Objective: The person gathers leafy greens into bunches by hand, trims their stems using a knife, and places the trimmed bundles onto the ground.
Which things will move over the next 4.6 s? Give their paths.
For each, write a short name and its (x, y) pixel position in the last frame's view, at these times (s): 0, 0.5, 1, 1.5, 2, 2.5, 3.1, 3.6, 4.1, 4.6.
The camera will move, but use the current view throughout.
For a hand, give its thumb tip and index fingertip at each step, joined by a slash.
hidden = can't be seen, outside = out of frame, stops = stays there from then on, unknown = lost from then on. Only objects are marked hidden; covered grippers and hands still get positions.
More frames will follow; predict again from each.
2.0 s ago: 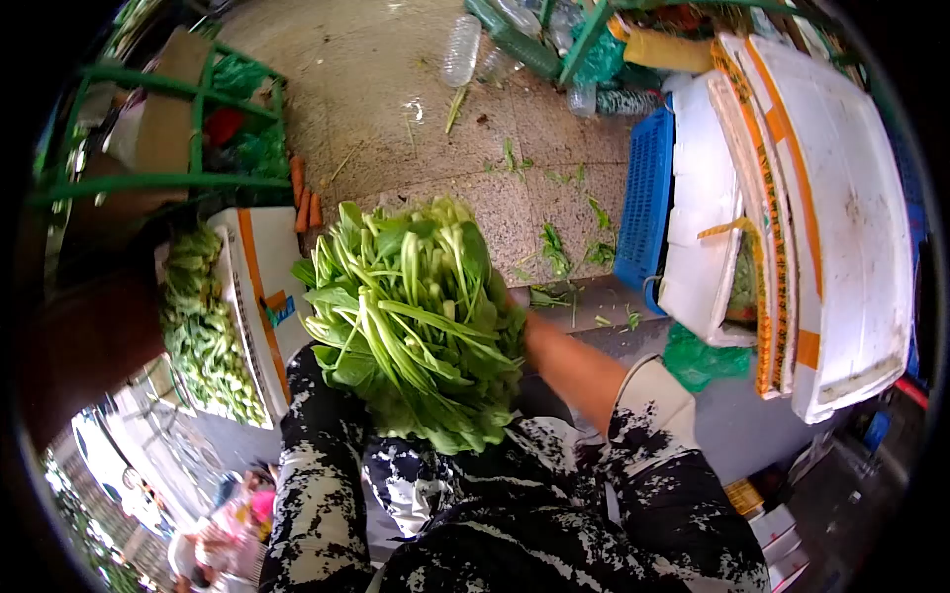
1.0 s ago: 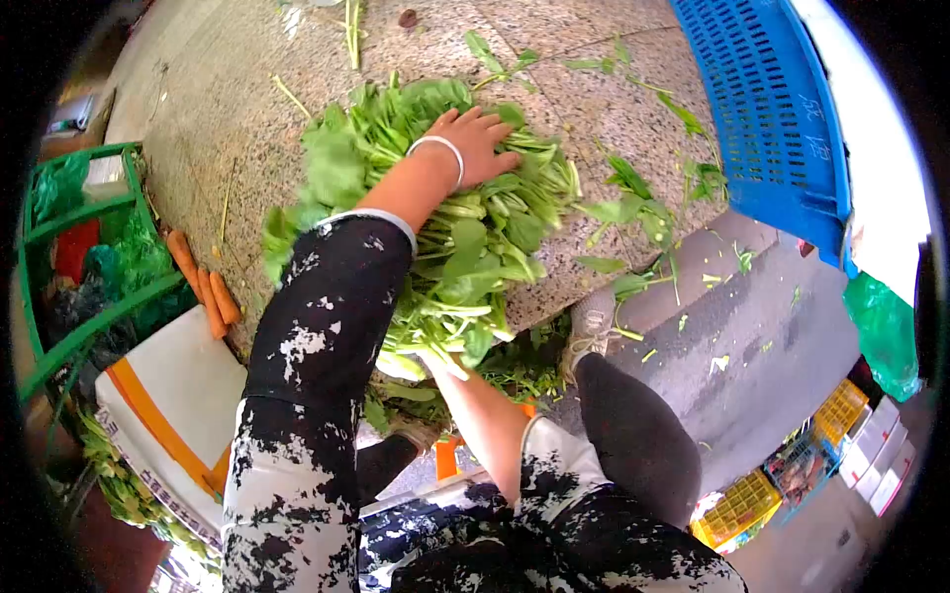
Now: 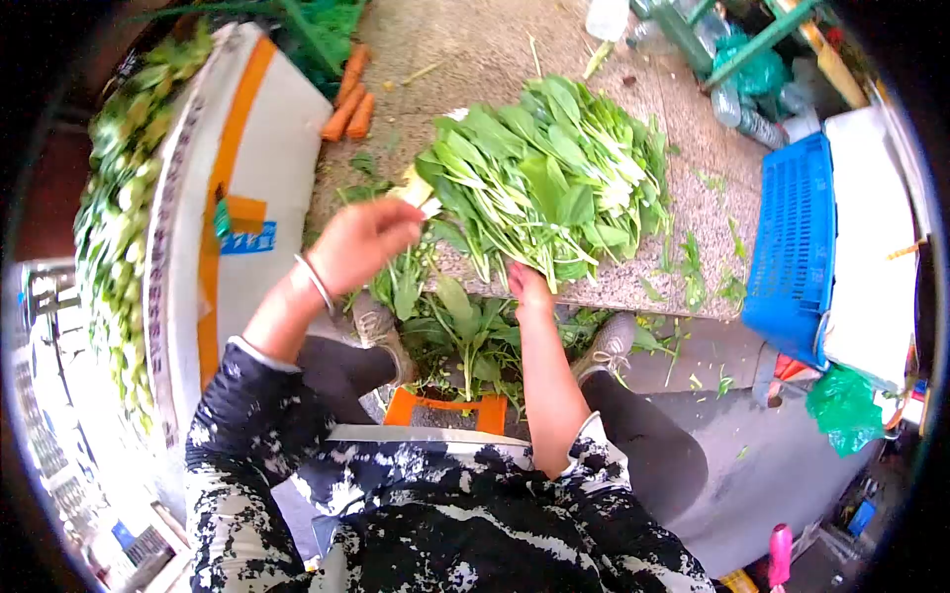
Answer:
large heap of leafy greens: (546, 178) (546, 178) (552, 160) (571, 159) stops
green-handled knife: (223, 216) (223, 216) (223, 216) (223, 216) (228, 209) (571, 289) (562, 263) stops
bunch of leafy greens: hidden hidden hidden hidden hidden hidden hidden hidden (457, 227) (383, 240)
left hand: (414, 233)/(418, 220) (415, 327)/(420, 286) (422, 302)/(428, 262) (416, 318)/(407, 297) (405, 307)/(420, 288) (395, 373)/(396, 340) (422, 313)/(421, 285) (406, 318)/(404, 299) (440, 248)/(437, 261) (405, 250)/(410, 253)
right hand: (518, 263)/(519, 260) (498, 269)/(497, 276) (574, 181)/(552, 183) (499, 178)/(493, 202) (231, 194)/(235, 207) (571, 289)/(562, 297) (500, 213)/(504, 216) (457, 270)/(471, 267) (444, 280)/(448, 280) (479, 259)/(486, 259)

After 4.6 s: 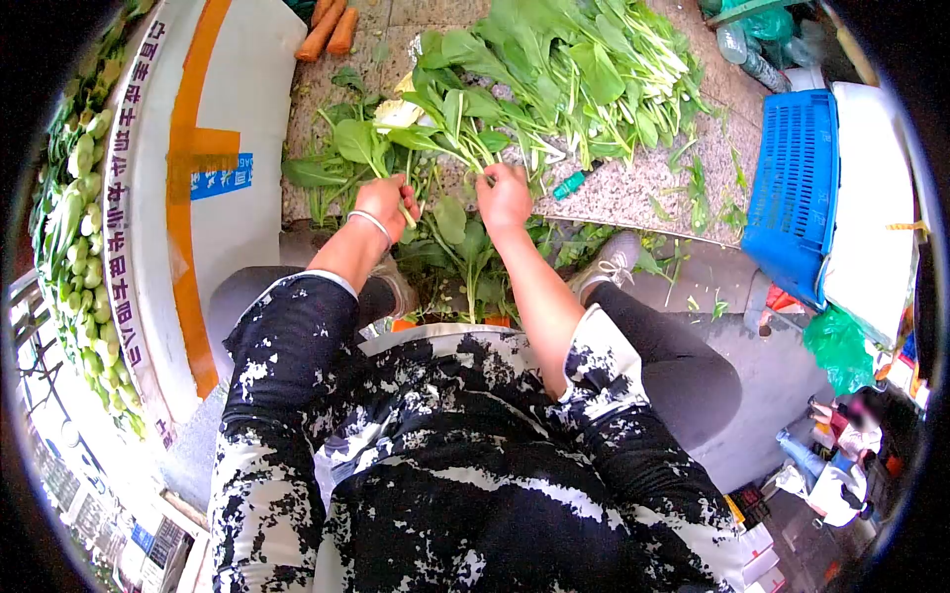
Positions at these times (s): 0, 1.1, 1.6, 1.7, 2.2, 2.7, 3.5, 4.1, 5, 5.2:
bunch of leafy greens: (374, 163) (370, 152) (380, 143) (375, 143) (368, 153) (374, 147) (390, 129) (414, 134) (403, 136) (383, 128)
left hand: (401, 172)/(406, 175) (403, 165)/(408, 168) (413, 154)/(419, 163) (403, 160)/(408, 168) (405, 160)/(408, 166) (416, 171)/(420, 168) (431, 149)/(439, 151) (455, 178)/(454, 175) (446, 176)/(449, 178) (429, 155)/(434, 156)
right hand: (484, 177)/(491, 177) (455, 146)/(464, 142) (428, 186)/(423, 187) (437, 199)/(444, 197) (466, 163)/(474, 151) (492, 177)/(504, 163) (540, 158)/(552, 157) (462, 208)/(466, 192) (446, 197)/(454, 201) (488, 170)/(500, 192)

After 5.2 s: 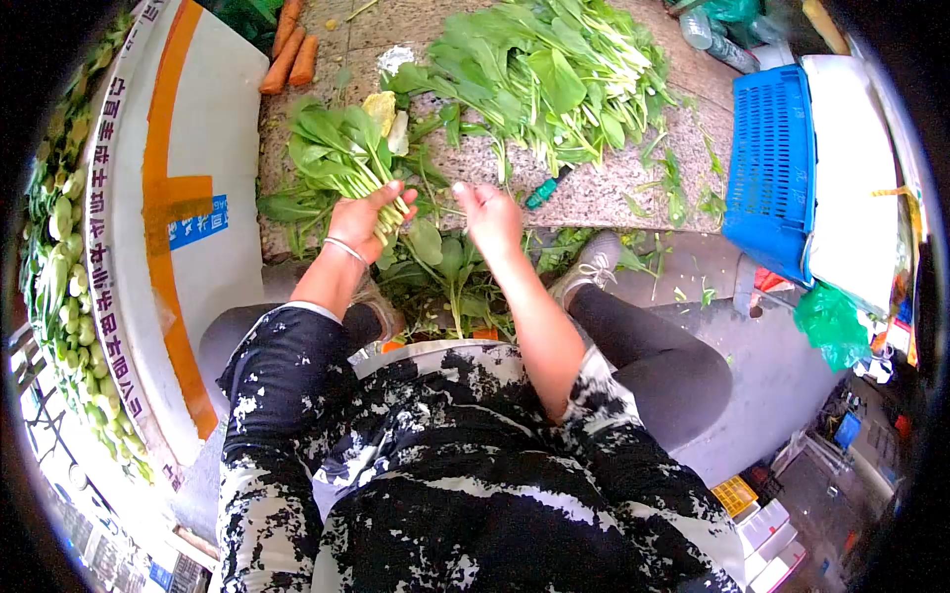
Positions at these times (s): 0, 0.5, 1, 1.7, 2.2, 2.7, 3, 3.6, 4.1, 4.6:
bunch of leafy greens: (347, 160) (378, 167) (360, 156) (384, 157) (380, 165) (322, 158) (359, 167) (344, 153) (346, 133) (443, 182)
left hand: (395, 183)/(400, 183) (416, 205)/(426, 207) (404, 183)/(407, 185) (416, 194)/(427, 188) (415, 197)/(419, 200) (366, 175)/(372, 173) (395, 199)/(404, 197) (398, 183)/(400, 186) (399, 175)/(402, 158) (482, 217)/(489, 215)
right hand: (455, 190)/(471, 210) (419, 221)/(423, 222) (484, 163)/(493, 164) (531, 171)/(524, 177) (425, 221)/(427, 220) (422, 213)/(441, 214) (432, 194)/(427, 195) (455, 194)/(451, 189) (587, 163)/(602, 155) (501, 232)/(504, 225)

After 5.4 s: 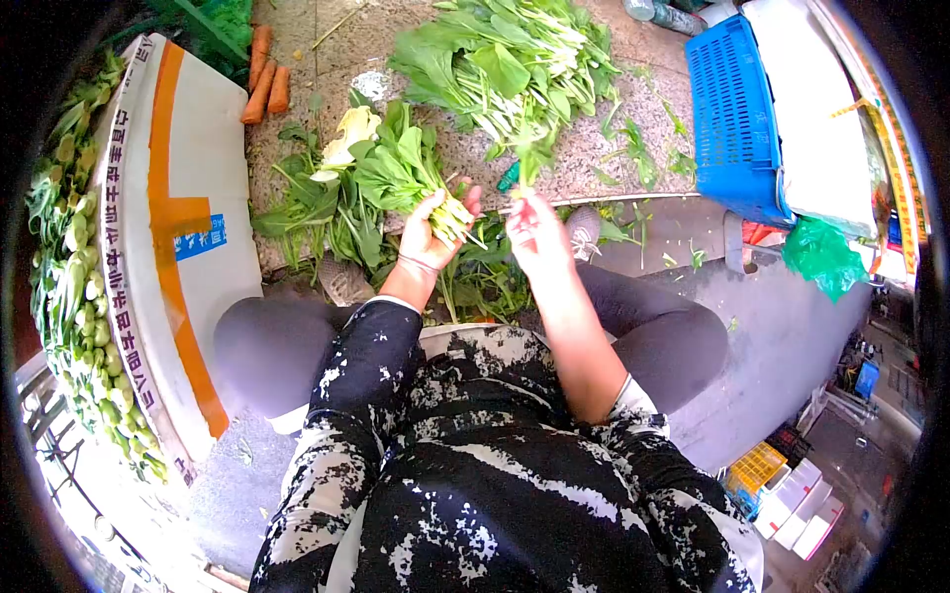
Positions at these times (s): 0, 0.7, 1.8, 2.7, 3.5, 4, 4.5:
green-handled knife: (511, 176) (511, 176) (511, 176) (528, 187) (572, 206) (558, 188) hidden
bunch of leafy greens: (413, 175) (410, 188) (415, 184) (433, 145) (453, 156) (460, 160) (449, 183)
left hand: (440, 190)/(460, 182) (434, 196)/(452, 187) (444, 211)/(451, 209) (459, 119)/(488, 112) (493, 122)/(521, 117) (494, 126)/(534, 122) (484, 191)/(486, 188)
right hand: (530, 191)/(528, 191) (501, 194)/(487, 186) (473, 194)/(479, 196) (532, 212)/(548, 180) (581, 238)/(625, 196) (569, 228)/(627, 180) (504, 196)/(557, 165)

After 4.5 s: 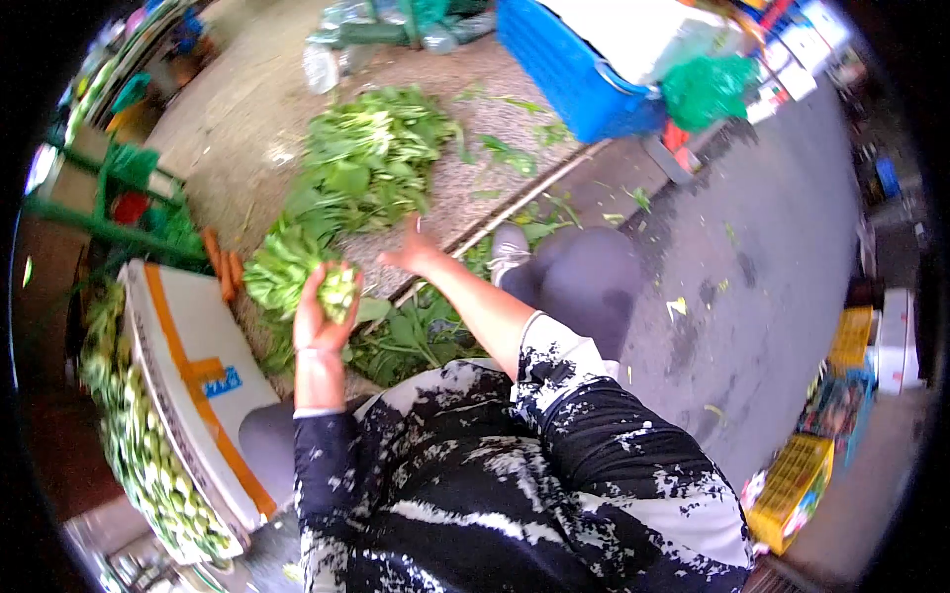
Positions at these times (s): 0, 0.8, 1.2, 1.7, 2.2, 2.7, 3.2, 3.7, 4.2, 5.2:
bunch of leafy greens: (300, 274) (421, 310) (399, 354) (409, 389) (396, 392) (397, 338) (662, 218) (579, 241) (562, 242) (562, 242)
left hand: (320, 267)/(326, 265) (407, 377)/(409, 355) (408, 416)/(413, 387) (432, 432)/(436, 411) (413, 435)/(417, 419) (404, 389)/(407, 354) (401, 261)/(412, 268) (377, 319)/(385, 321) (306, 270)/(317, 267) (296, 306)/(299, 301)
right hand: (384, 260)/(415, 214) (399, 362)/(346, 334) (400, 406)/(339, 397) (424, 411)/(370, 401) (405, 421)/(345, 416) (392, 356)/(347, 348) (651, 214)/(649, 202) (562, 243)/(581, 227) (472, 190)/(464, 178) (365, 248)/(369, 244)

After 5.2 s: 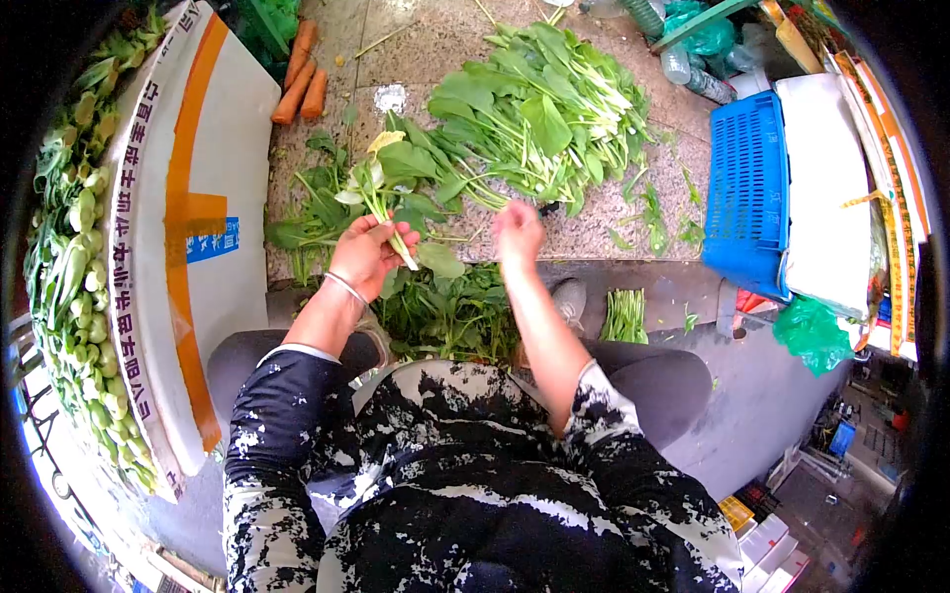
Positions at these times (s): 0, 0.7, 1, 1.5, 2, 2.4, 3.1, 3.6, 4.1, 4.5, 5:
bunch of leafy greens: (378, 208) (391, 212) (394, 202) (369, 195) (383, 196) (357, 184) (357, 193) (367, 193) (373, 199) (389, 202) (386, 199)
left hand: (392, 221)/(397, 216) (426, 234)/(411, 233) (431, 236)/(410, 230) (392, 210)/(389, 200) (424, 233)/(427, 229) (395, 201)/(391, 193) (398, 211)/(391, 202) (413, 213)/(407, 207) (408, 216)/(408, 210) (422, 220)/(426, 219) (420, 218)/(424, 216)
right hand: (501, 208)/(505, 205) (454, 247)/(455, 246) (451, 250)/(452, 250) (495, 208)/(506, 193) (433, 242)/(430, 245) (505, 198)/(510, 196) (472, 206)/(480, 204) (489, 198)/(489, 191) (495, 195)/(500, 196) (492, 203)/(507, 204) (479, 198)/(482, 202)

